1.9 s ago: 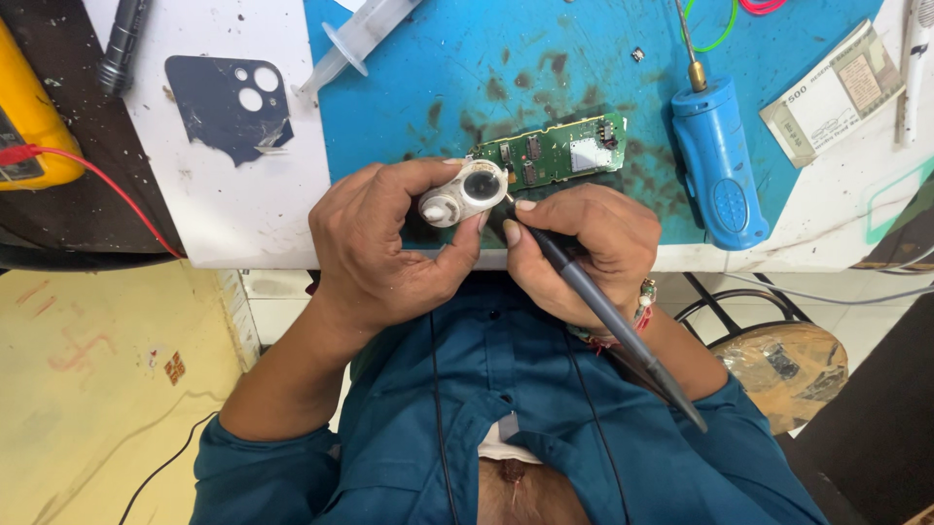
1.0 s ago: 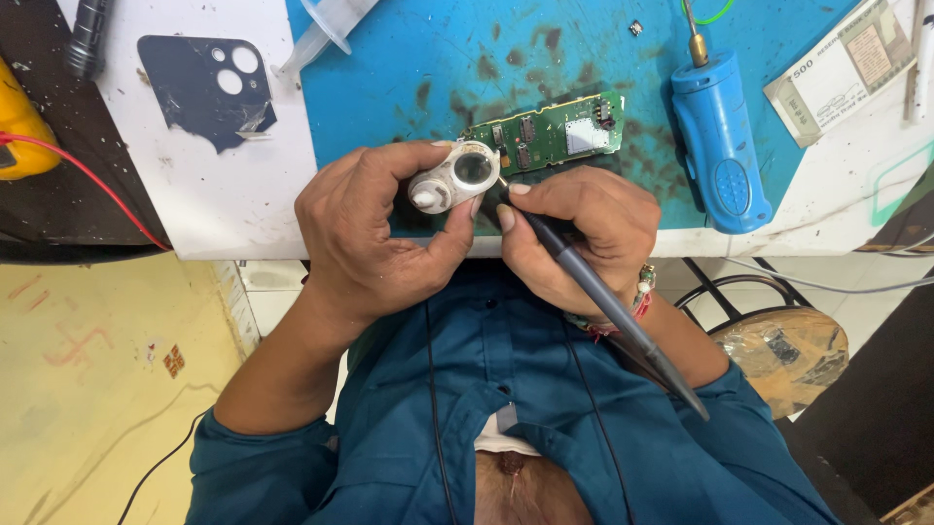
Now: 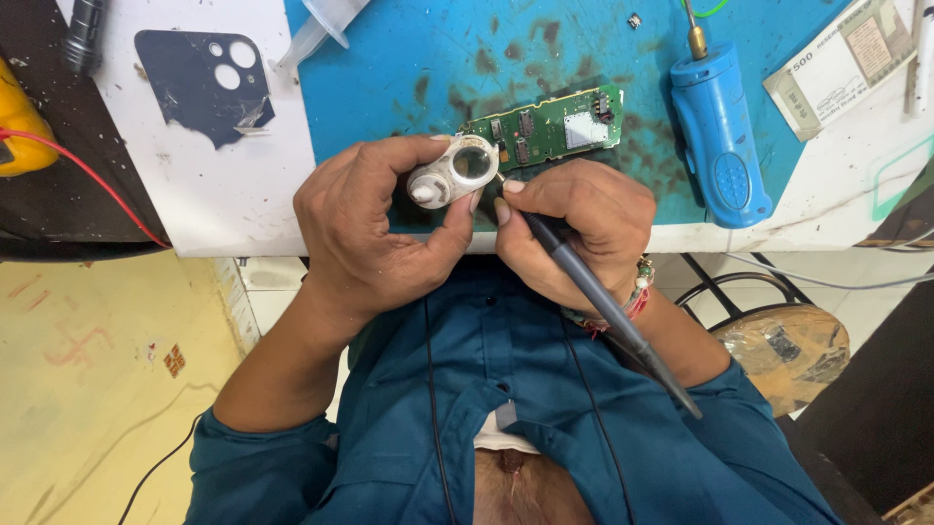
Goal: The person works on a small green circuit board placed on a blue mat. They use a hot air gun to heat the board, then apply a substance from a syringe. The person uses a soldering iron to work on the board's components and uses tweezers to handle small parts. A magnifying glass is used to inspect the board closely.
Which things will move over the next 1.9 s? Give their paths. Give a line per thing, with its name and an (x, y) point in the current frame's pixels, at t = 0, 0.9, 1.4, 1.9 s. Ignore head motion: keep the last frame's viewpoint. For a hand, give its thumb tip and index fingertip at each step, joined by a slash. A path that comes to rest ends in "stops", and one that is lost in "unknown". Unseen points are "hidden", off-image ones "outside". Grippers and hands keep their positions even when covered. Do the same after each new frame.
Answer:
right hand: (505, 205)/(519, 193) (504, 206)/(526, 190) (506, 206)/(524, 194) (521, 201)/(544, 191)

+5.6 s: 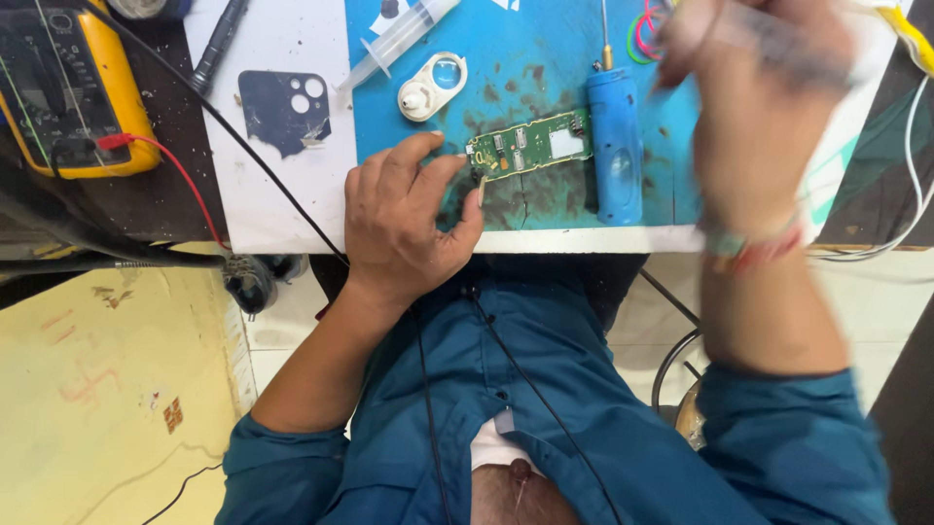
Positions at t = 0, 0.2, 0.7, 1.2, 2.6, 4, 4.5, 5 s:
metal tweezers: (773, 41) (564, 207) (551, 187) (537, 192) (537, 194) (537, 193) (534, 189) (632, 215)
right hand: (663, 80)/(659, 54) (548, 190)/(545, 167) (524, 177)/(531, 156) (506, 178)/(510, 161) (507, 179)/(509, 162) (506, 180)/(510, 164) (505, 176)/(507, 158) (622, 193)/(602, 194)

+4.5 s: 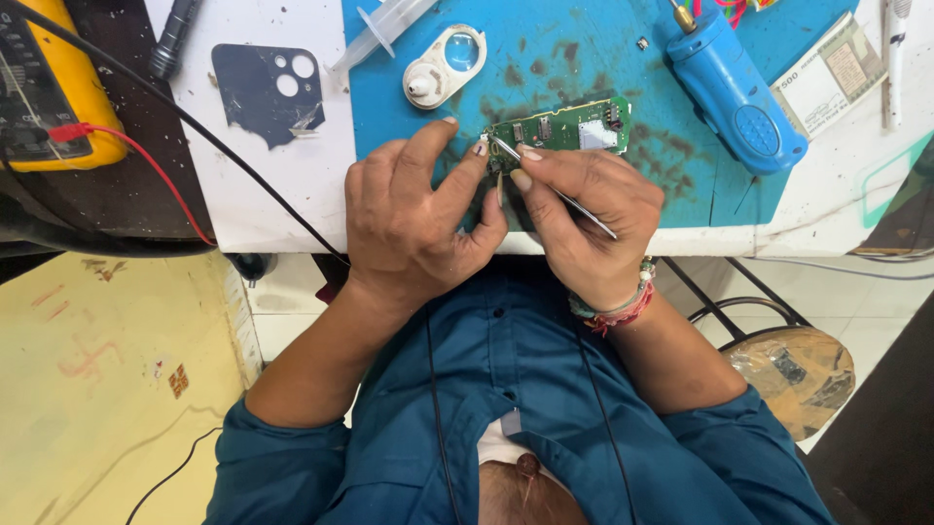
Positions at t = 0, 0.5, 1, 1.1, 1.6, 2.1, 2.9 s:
metal tweezers: (556, 190) (672, 230) (894, 97) outside (507, 298) (526, 296) (523, 297)
folded 500 rupee banknote: (825, 77) (825, 77) (841, 72) (838, 88) (438, 303) (426, 259) (461, 260)
left hand: (491, 188)/(477, 147) (488, 193)/(477, 148) (474, 227)/(477, 218) (478, 261)/(478, 259) (440, 282)/(451, 272) (401, 241)/(413, 223) (444, 247)/(454, 236)
right hand: (524, 176)/(528, 158) (664, 208)/(638, 205) (842, 112)/(884, 74) (857, 112)/(913, 84) (486, 319)/(492, 290) stops

